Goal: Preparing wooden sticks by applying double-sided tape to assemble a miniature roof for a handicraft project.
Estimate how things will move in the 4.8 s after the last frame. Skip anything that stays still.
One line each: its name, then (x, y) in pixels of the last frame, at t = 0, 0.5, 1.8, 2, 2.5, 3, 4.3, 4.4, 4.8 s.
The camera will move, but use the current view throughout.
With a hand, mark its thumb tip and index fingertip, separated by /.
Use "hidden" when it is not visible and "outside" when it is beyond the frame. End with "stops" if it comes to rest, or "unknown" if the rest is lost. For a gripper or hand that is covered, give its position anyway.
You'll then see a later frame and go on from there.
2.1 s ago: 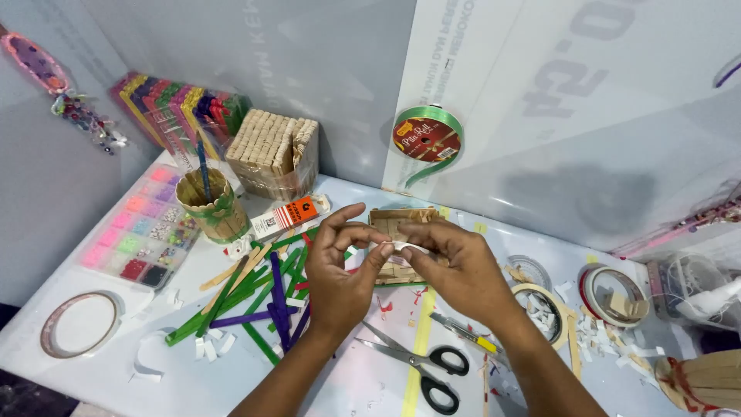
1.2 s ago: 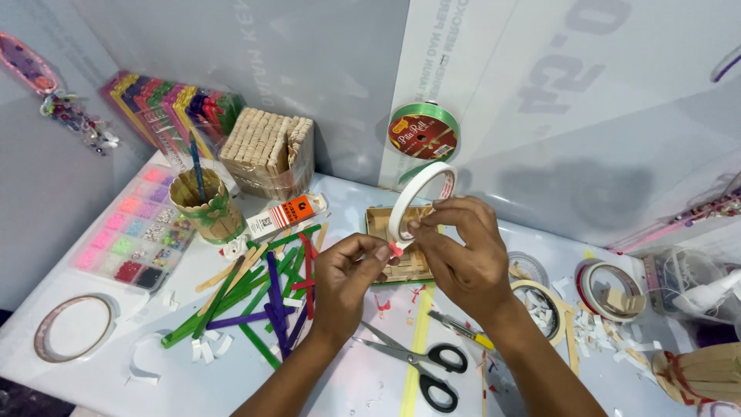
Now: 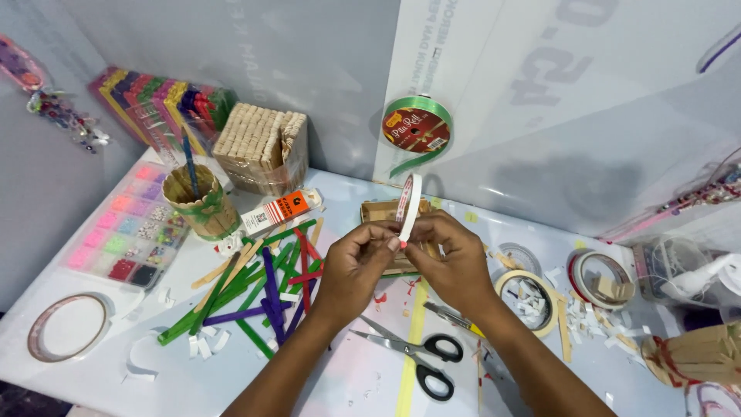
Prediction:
white double-sided tape roll: (409, 208) (409, 212) (426, 219) (428, 220) (452, 206) (446, 215) (429, 224) stops
black-handled scissors: (409, 350) (409, 350) (498, 230) (479, 224) (494, 231) (475, 249) (490, 261) (478, 287) (473, 330)
small red stick piece: (403, 246) (407, 250) (422, 260) (426, 265) (427, 249) (411, 253) (418, 258) stops
left hand: (398, 240)/(403, 243) (401, 245)/(403, 249) (418, 258)/(418, 259) (419, 262)/(419, 265) (417, 257)/(421, 253) (412, 254)/(417, 258) (414, 263)/(416, 270) stops
right hand: (403, 242)/(407, 235) (435, 295)/(425, 275) (455, 244)/(478, 239) (440, 237)/(462, 232) (450, 236)/(477, 241) (430, 249)/(454, 254) (452, 280)/(461, 268) (451, 314)/(452, 302) (457, 365)/(460, 355)

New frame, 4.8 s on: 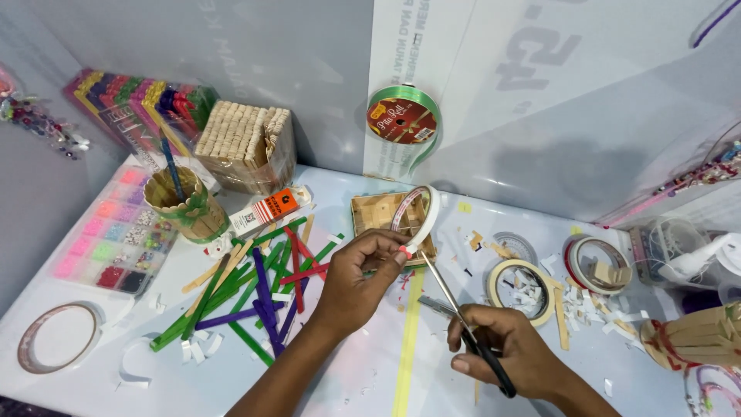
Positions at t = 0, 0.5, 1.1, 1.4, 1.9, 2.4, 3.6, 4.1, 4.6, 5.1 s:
white double-sided tape roll: (416, 218) (422, 225) (428, 230) (427, 228) (427, 228) (424, 227) (422, 229) (422, 229) (443, 244) (494, 244)
black-handled scissors: (463, 324) (449, 310) (438, 296) (435, 294) (435, 295) (433, 293) (442, 295) (456, 312) (505, 295) (509, 265)
small red stick piece: (405, 253) (413, 260) (415, 266) (415, 265) (414, 265) (414, 264) (411, 267) (415, 270) (426, 287) (410, 258)
left hand: (402, 255)/(404, 262) (410, 264)/(409, 270) (414, 268)/(408, 277) (412, 268)/(407, 276) (412, 268)/(406, 276) (411, 266)/(406, 276) (411, 270)/(407, 275) (408, 280)/(418, 271) (424, 292)/(423, 290) (411, 262)/(413, 263)
right hand: (450, 359)/(453, 348) (435, 339)/(430, 322) (426, 327)/(420, 309) (421, 326)/(417, 309) (420, 327)/(415, 309) (419, 325)/(414, 307) (431, 328)/(422, 313) (494, 341)/(442, 359) (478, 282)/(469, 254) (504, 282)/(499, 276)

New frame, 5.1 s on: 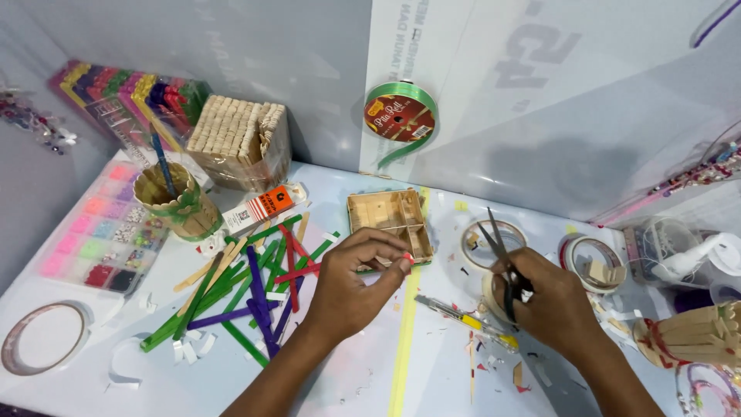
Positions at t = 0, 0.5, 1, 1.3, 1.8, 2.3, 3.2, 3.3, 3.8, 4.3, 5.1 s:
white double-sided tape roll: (493, 244) (500, 264) stops
black-handled scissors: (506, 264) (498, 269) (437, 262) (443, 257) (447, 256) (431, 291) (427, 288) (426, 288) (425, 284) (427, 284) (461, 259)
small red stick piece: (408, 257) (398, 254) (413, 282) (411, 274) (413, 259) (412, 263) (413, 268) (412, 267) (411, 262) (408, 259) (416, 273)
left hand: (408, 261)/(411, 263) (399, 258)/(399, 262) (412, 289)/(411, 284) (411, 276)/(408, 275) (407, 261)/(409, 258) (408, 261)/(409, 266) (409, 265)/(410, 270) (408, 265)/(409, 268) (415, 266)/(415, 273) (404, 260)/(407, 264) (415, 276)/(416, 279)
right hand: (500, 281)/(495, 275) (483, 294)/(491, 280) (418, 288)/(424, 269) (417, 281)/(434, 269) (413, 271)/(429, 263) (417, 323)/(413, 304) (414, 323)/(411, 299) (412, 323)/(411, 298) (410, 319)/(411, 295) (410, 318)/(409, 295) (429, 279)/(447, 275)

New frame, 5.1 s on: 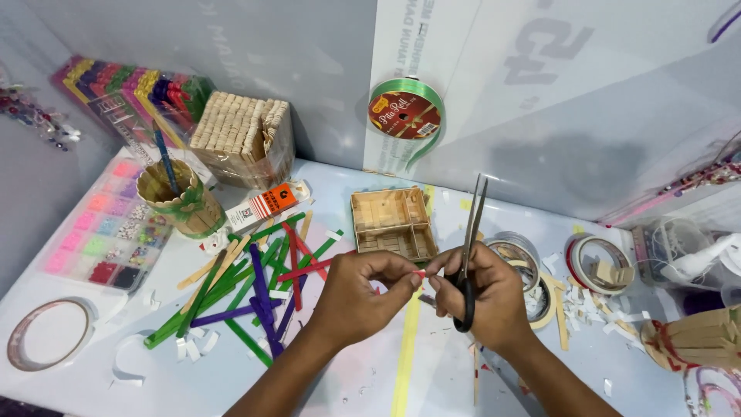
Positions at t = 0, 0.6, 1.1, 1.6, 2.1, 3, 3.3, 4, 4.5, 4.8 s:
black-handled scissors: (467, 259) (452, 256) (433, 291) (430, 290) (427, 287) (444, 271) (448, 246) (453, 248) (405, 346) (411, 367)
small red stick piece: (420, 273) (414, 261) (410, 257) (412, 261) (410, 260) (406, 254) (415, 263) (412, 253) (381, 231) (392, 234)
left hand: (419, 276)/(421, 280) (412, 261)/(411, 266) (406, 258)/(408, 260) (409, 259)/(411, 265) (407, 258)/(409, 261) (404, 253)/(404, 252) (413, 262)/(413, 266) (409, 257)/(412, 252) (379, 237)/(379, 228) (391, 242)/(393, 232)
right hand: (433, 280)/(453, 275) (419, 275)/(434, 266) (413, 322)/(420, 309) (410, 320)/(418, 307) (407, 319)/(418, 305) (416, 286)/(428, 281) (417, 266)/(434, 260) (416, 266)/(431, 263) (407, 381)/(410, 346) (421, 404)/(425, 366)

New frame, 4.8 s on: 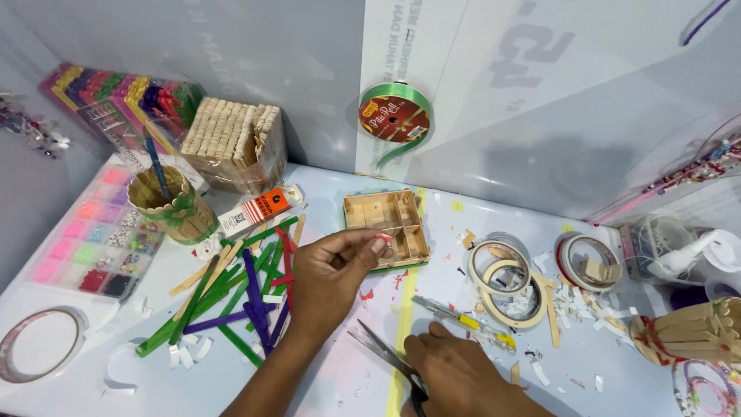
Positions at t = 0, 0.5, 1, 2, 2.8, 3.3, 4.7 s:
yellow utility knife: (465, 321) (446, 313) (442, 305) (450, 275) (434, 300) (435, 298) (444, 263)
small red stick piece: (383, 237) (384, 240) (392, 255) (409, 266) (406, 264) (405, 260) (404, 267)
left hand: (382, 245)/(384, 235) (379, 246)/(383, 242) (389, 259)/(388, 259) (407, 270)/(406, 270) (402, 268)/(400, 266) (401, 265)/(402, 262) (400, 271)/(407, 269)
right hand: (415, 406)/(420, 368) (437, 321)/(440, 305) (435, 315)/(433, 312) (419, 268)/(421, 275) (415, 271)/(414, 274) (415, 267)/(415, 268) (424, 275)/(416, 256)

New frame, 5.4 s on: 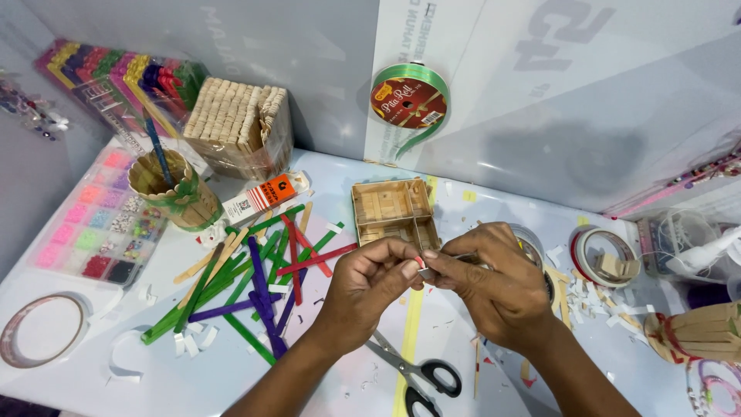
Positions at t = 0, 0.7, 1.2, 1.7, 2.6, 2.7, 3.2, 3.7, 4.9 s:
yellow utility knife: (461, 259) (462, 257) (462, 257) (462, 258) (449, 252) (450, 252) (440, 266) stops
small red stick piece: (419, 262) (419, 262) (419, 262) (420, 264) (415, 264) (417, 266) (421, 276) stops

